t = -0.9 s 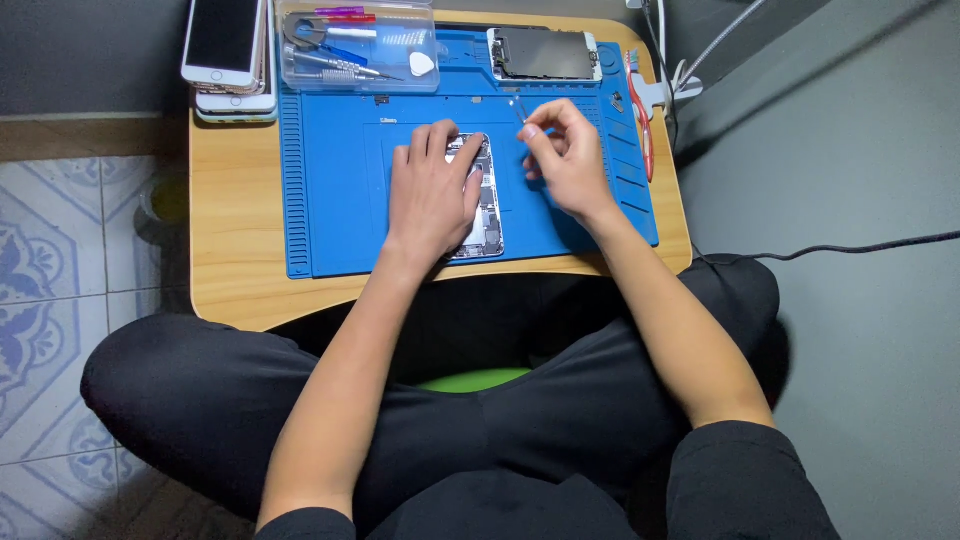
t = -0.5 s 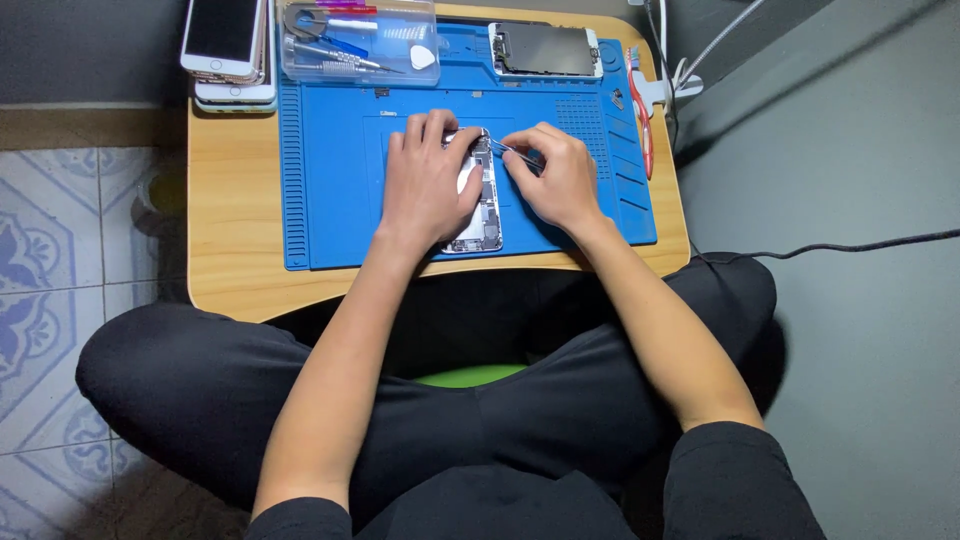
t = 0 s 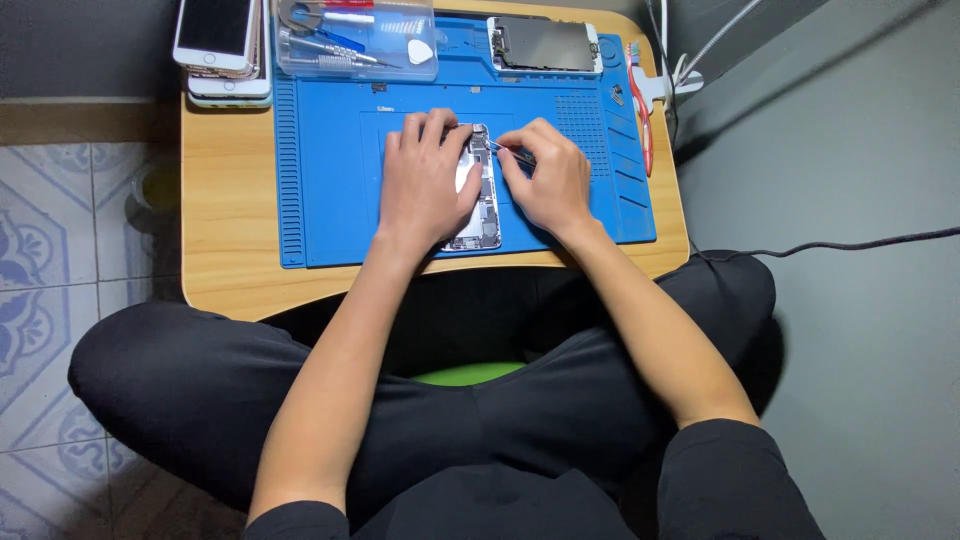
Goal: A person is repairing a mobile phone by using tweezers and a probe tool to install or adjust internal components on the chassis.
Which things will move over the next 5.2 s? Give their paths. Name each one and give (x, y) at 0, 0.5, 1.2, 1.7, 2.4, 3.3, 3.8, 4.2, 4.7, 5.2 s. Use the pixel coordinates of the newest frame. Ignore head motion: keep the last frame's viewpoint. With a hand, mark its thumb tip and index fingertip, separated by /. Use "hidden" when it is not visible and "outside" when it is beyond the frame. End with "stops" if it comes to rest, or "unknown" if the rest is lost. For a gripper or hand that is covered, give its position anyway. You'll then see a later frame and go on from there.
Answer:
metal tweezers: (514, 153) (515, 153) (516, 133) (507, 140) (506, 146) (497, 150) (496, 137) (523, 88) (484, 92) (483, 92)
small dark metal phone component: (480, 137) (481, 132) (484, 118) (476, 127) (477, 135) (476, 140) (472, 126) (506, 79) hidden hidden
left hand: (476, 166)/(467, 135) (479, 169)/(466, 135) (475, 160)/(460, 125) (463, 129)/(466, 124) (472, 142)/(472, 136) (462, 144)/(476, 130) (463, 142)/(470, 112) (456, 143)/(462, 142) (457, 148)/(461, 145) (459, 152)/(463, 151)
right hand: (503, 153)/(499, 145) (504, 147)/(499, 143) (511, 126)/(504, 128) (499, 134)/(486, 138) (485, 144)/(483, 134) (493, 148)/(486, 129) (498, 137)/(486, 124) (516, 88)/(513, 77) (490, 92)/(483, 75) (495, 88)/(482, 74)

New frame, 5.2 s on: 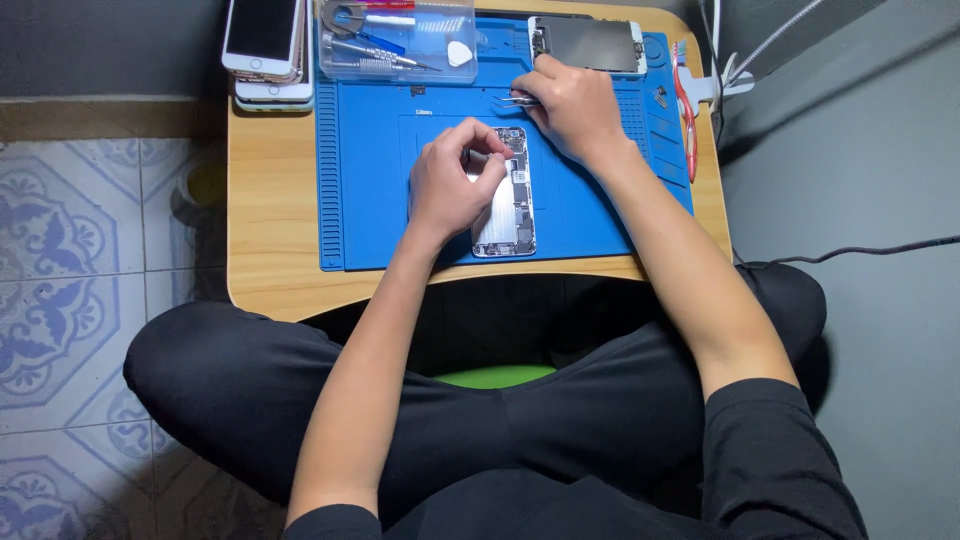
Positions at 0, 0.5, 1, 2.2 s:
metal tweezers: (521, 100) (519, 91) (541, 66) (638, 110)
right hand: (533, 96)/(520, 82) (528, 90)/(523, 83) (540, 81)/(540, 47) (639, 121)/(644, 102)

